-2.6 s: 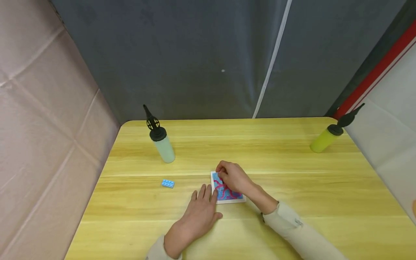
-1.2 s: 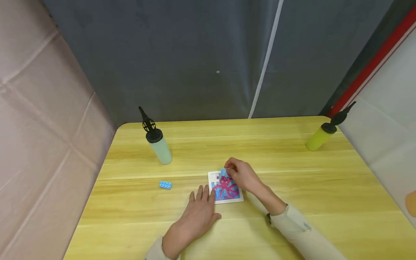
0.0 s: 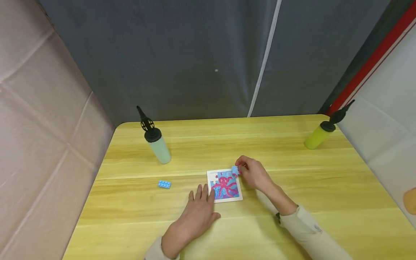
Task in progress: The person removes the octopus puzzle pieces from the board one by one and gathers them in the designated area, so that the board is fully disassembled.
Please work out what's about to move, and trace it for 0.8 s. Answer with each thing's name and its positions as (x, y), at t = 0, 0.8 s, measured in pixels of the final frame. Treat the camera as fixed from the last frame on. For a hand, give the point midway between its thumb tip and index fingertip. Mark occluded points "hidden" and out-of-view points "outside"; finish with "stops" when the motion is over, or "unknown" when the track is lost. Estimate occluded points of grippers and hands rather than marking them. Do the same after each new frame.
blue and pink puzzle piece: (235, 170) (245, 170)
right hand: (238, 168) (249, 167)

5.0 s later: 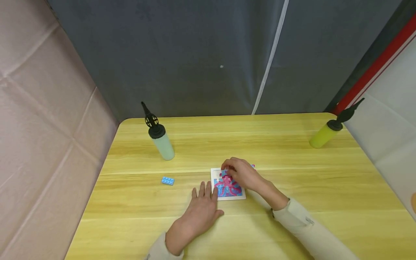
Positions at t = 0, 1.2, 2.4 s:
blue and pink puzzle piece: hidden (228, 172) (242, 170)

